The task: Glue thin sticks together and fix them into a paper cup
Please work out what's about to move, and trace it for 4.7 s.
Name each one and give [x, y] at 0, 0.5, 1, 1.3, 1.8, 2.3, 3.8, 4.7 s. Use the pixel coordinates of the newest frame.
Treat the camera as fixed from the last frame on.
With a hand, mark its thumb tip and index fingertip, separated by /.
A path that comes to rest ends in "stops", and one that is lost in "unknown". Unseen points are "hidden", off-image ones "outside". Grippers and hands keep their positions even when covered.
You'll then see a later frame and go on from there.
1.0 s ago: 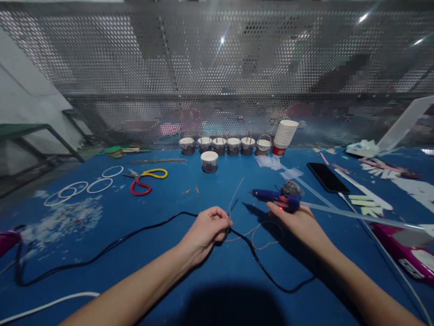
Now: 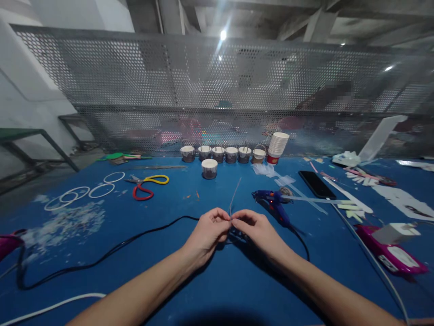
left hand: [235, 223]/[228, 220] [234, 224]/[228, 220] [234, 217]/[230, 220] [234, 217]/[230, 220] [234, 216]/[228, 220] [234, 217]/[233, 221] [235, 219]/[231, 223] [231, 213]/[227, 215]
right hand: [232, 221]/[230, 222] [231, 220]/[231, 223] [235, 223]/[236, 224] [234, 222]/[237, 224] [234, 219]/[236, 224] [233, 219]/[236, 225] [231, 222]/[234, 226] [231, 228]/[235, 235]

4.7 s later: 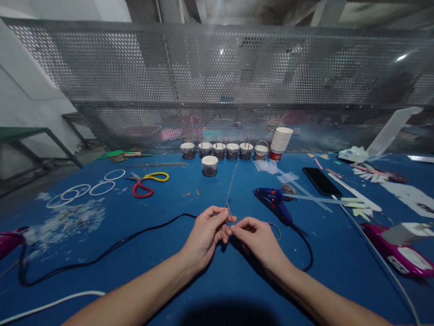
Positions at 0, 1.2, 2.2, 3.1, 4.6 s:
blue hot glue gun: [275, 198] [271, 197] [263, 215] [264, 213] [273, 194]
thin stick wrapped with gray twine: [229, 193] [228, 194] [235, 198] [236, 199] [233, 197]
right hand: [230, 227]/[235, 234] [266, 206]/[270, 219] [256, 219]/[254, 227] [257, 220]/[258, 231] [271, 199]/[272, 201]

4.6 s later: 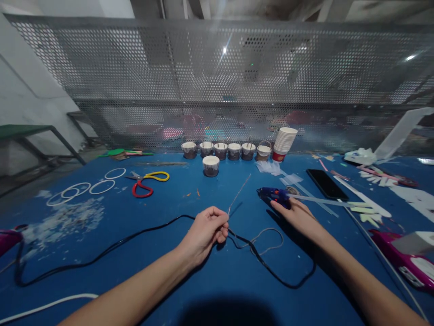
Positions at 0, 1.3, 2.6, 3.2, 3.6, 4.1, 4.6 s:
right hand: [274, 202]/[275, 204] [230, 220]/[231, 226] [229, 222]/[233, 225] [227, 222]/[228, 222] [228, 223]/[229, 225] [227, 225]/[228, 228] [229, 232]/[232, 237]

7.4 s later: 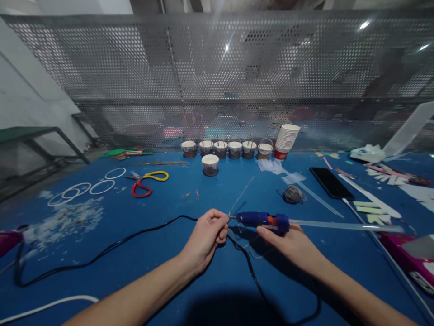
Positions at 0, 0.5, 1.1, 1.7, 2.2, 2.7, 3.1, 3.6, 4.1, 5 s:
blue hot glue gun: [265, 221] [265, 220] [266, 220] [276, 197] [278, 202] stops
thin stick wrapped with gray twine: [237, 201] [237, 199] [237, 199] [231, 195] [230, 196] [228, 198] stops
right hand: [258, 227]/[255, 237] [259, 225]/[256, 236] [260, 225]/[268, 243] [277, 203]/[276, 205] [226, 224]/[227, 227] [222, 221]/[221, 221] [224, 221]/[226, 225] [227, 224]/[229, 224] [226, 224]/[227, 220] [225, 226]/[225, 228]

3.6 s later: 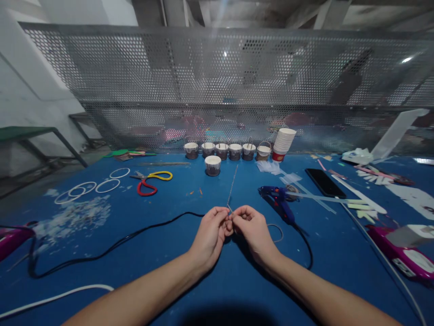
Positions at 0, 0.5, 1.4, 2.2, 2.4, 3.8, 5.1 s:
thin stick wrapped with gray twine: [231, 193] [232, 193] [232, 195] [237, 195] [235, 194] [240, 199] [230, 196]

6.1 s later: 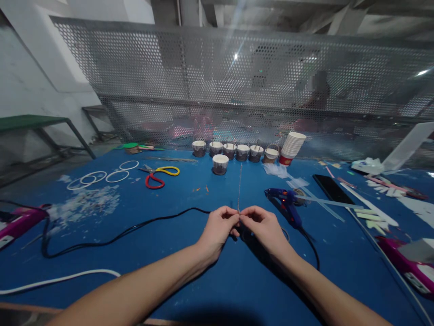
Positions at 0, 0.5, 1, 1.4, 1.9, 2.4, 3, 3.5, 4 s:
blue hot glue gun: [284, 200] [284, 200] [284, 200] [284, 200] [284, 200] [284, 200] [284, 198] [282, 198] [272, 212]
thin stick wrapped with gray twine: [239, 194] [244, 195] [241, 193] [242, 192] [240, 192] [234, 185] [238, 187] [239, 189] [243, 188]
left hand: [242, 217]/[240, 218] [239, 217]/[237, 218] [242, 217]/[239, 214] [243, 217]/[243, 216] [242, 216]/[241, 215] [237, 206]/[236, 207] [239, 206]/[235, 208] [238, 208]/[235, 209] [239, 210]/[235, 212]
right hand: [240, 216]/[240, 218] [240, 217]/[240, 218] [240, 217]/[240, 219] [242, 216]/[242, 217] [242, 216]/[242, 217] [241, 217]/[241, 221] [290, 213]/[292, 216] [276, 203]/[281, 213] [265, 217]/[267, 231]

